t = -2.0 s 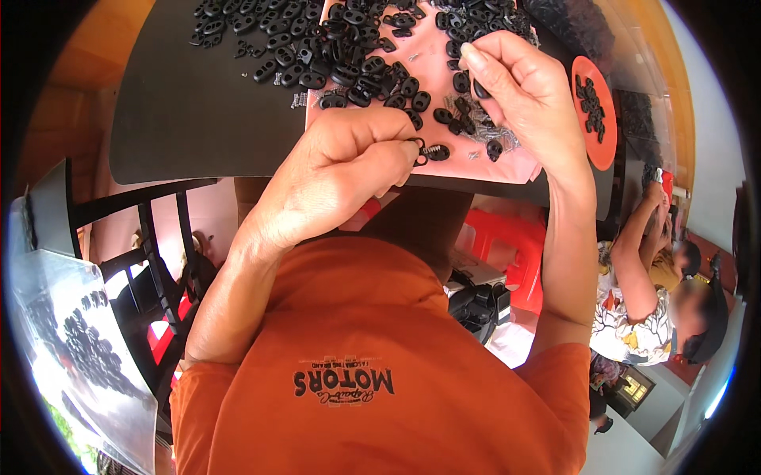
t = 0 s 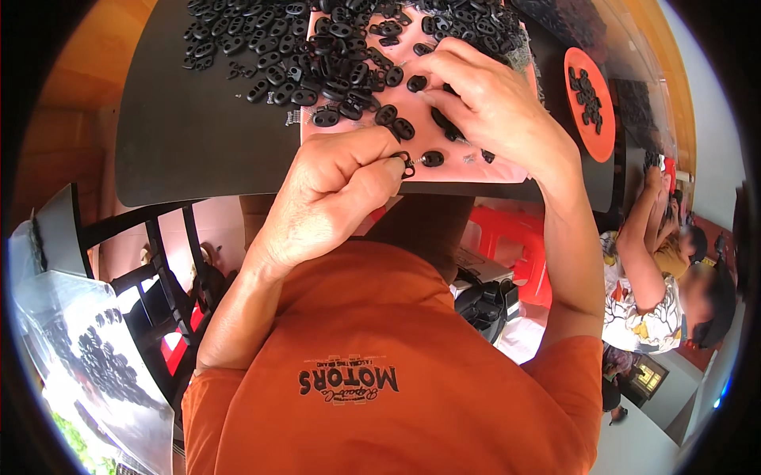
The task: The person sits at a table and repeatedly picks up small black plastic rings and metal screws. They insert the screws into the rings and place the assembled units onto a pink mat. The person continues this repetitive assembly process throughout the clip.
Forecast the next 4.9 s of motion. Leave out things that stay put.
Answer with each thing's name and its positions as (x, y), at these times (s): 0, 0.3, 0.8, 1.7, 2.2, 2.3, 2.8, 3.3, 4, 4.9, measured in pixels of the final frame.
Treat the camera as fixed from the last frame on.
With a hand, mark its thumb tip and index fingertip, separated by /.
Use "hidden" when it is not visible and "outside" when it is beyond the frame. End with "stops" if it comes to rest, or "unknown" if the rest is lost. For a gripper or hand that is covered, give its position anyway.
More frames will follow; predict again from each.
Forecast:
black cord-lock plunger with spring: (405, 165) (405, 164) (406, 163) (412, 143) (396, 160) (395, 165) (399, 167) (395, 163) (396, 164) (379, 143)
black oval cord-lock shell: (419, 83) (421, 85) (415, 97) (442, 121) (434, 89) (437, 82) (444, 85) (410, 83) (417, 88) (401, 124)
left hand: (394, 161)/(383, 191) (394, 160)/(383, 191) (389, 166)/(392, 189) (395, 140)/(409, 154) (381, 158)/(384, 180) (378, 165)/(387, 181) (383, 168)/(373, 193) (380, 165)/(376, 192) (381, 165)/(375, 194) (358, 143)/(370, 168)
right hand: (442, 96)/(427, 73) (432, 89)/(430, 74) (418, 105)/(406, 87) (442, 95)/(442, 123) (434, 71)/(442, 91) (432, 65)/(446, 82) (449, 76)/(456, 75) (427, 84)/(420, 71) (425, 92)/(417, 76) (412, 120)/(398, 123)

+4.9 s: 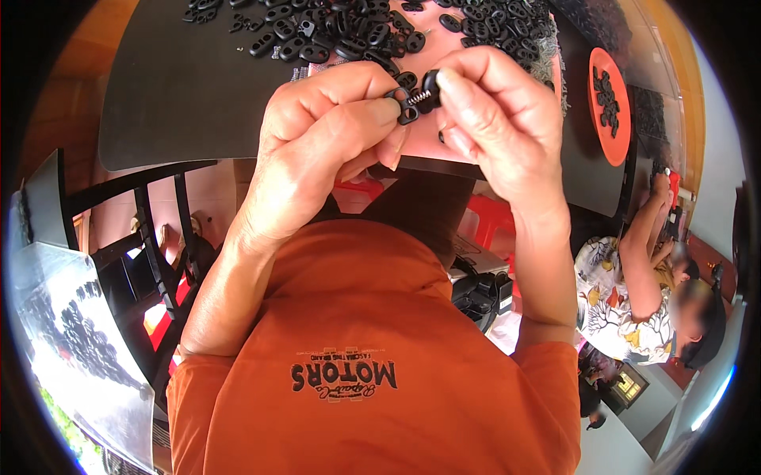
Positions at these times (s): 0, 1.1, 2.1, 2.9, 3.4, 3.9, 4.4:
black cord-lock plunger with spring: (405, 106) (424, 123) (426, 119) (422, 112) hidden hidden hidden
black oval cord-lock shell: (432, 89) (438, 115) (438, 113) (437, 105) (436, 132) (439, 132) (435, 141)
left hand: (381, 104)/(392, 132) (406, 133)/(413, 148) (420, 119)/(413, 150) (406, 112)/(416, 145) (398, 113)/(400, 149) (411, 118)/(418, 148) (408, 126)/(395, 165)
right hand: (445, 85)/(426, 87) (440, 99)/(441, 119) (442, 98)/(445, 113) (403, 141)/(436, 89) (413, 164)/(435, 108) (415, 161)/(447, 112) (415, 171)/(445, 127)

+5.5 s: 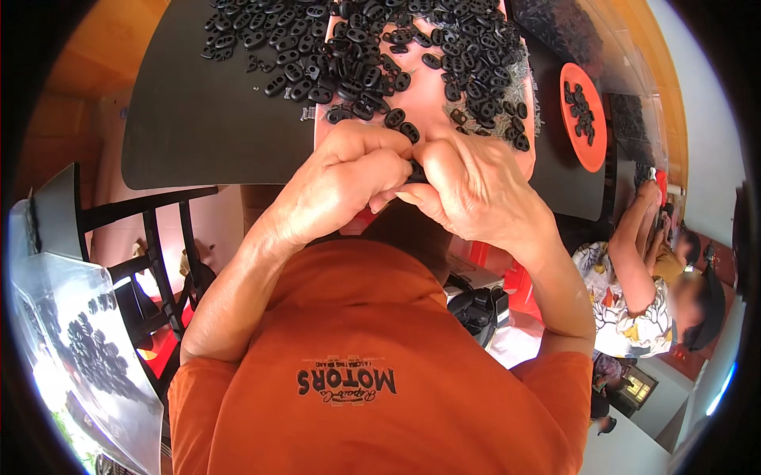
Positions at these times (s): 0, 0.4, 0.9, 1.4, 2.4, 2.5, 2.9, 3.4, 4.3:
left hand: (395, 163)/(382, 195) (391, 168)/(377, 198) (388, 173)/(368, 198) (394, 168)/(379, 194) (377, 201)/(363, 223) (367, 217)/(353, 235) (372, 236)/(361, 252) (407, 90)/(397, 86) (420, 59)/(430, 52)
right hand: (390, 194)/(439, 171) (386, 202)/(431, 173) (391, 201)/(426, 177) (406, 194)/(432, 181) (563, 113)/(561, 111) (539, 128)/(538, 127) (536, 140)/(536, 140) (541, 134)/(540, 129) (523, 121)/(529, 118)

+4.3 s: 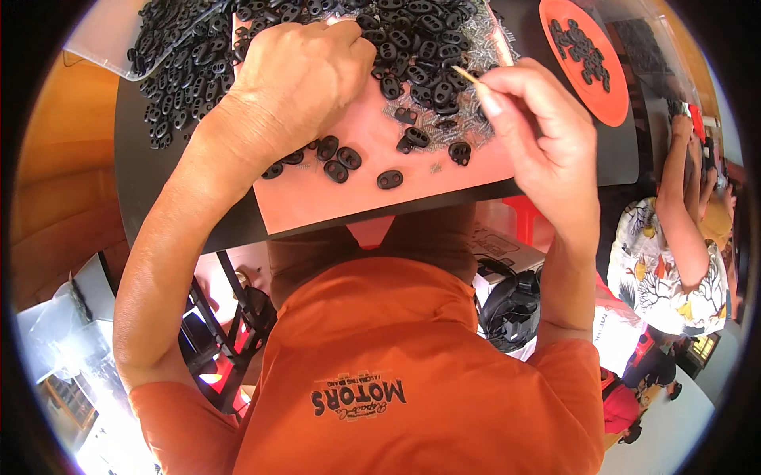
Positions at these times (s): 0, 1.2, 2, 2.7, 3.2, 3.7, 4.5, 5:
black oval cord-lock shell: hidden (336, 105) (337, 99) (345, 98) (339, 87) (346, 89) (351, 90) (349, 74)
wooden toothpick: (470, 77) (379, 86) (379, 84) (389, 81) (388, 80) (398, 78) (388, 94) (396, 66)
left hand: (346, 64)/(354, 52) (333, 94)/(340, 110) (335, 90)/(336, 110) (346, 91)/(343, 106) (333, 69)/(334, 101) (341, 72)/(344, 102) (355, 73)/(355, 101) (349, 58)/(348, 84)
right hand: (484, 97)/(491, 91) (408, 84)/(410, 81) (409, 77)/(406, 80) (412, 81)/(412, 83) (422, 79)/(420, 82) (419, 76)/(422, 80) (415, 86)/(415, 89) (413, 66)/(416, 66)

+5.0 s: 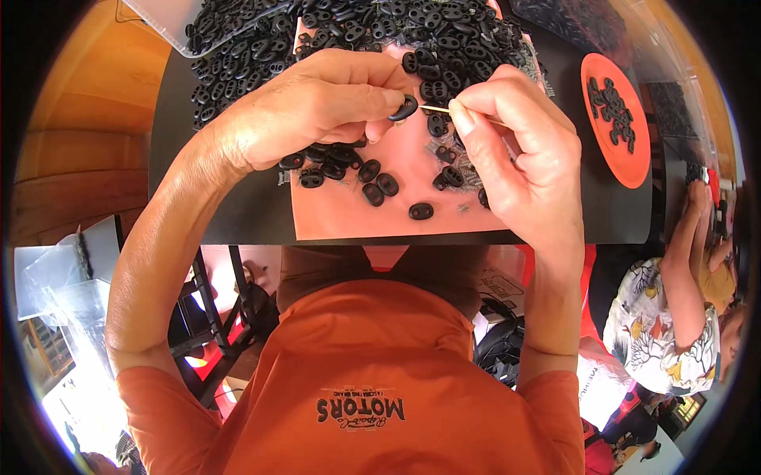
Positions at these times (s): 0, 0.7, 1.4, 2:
left hand: (407, 95)/(399, 117) (409, 112)/(396, 122) (404, 88)/(404, 112) (401, 88)/(400, 111)

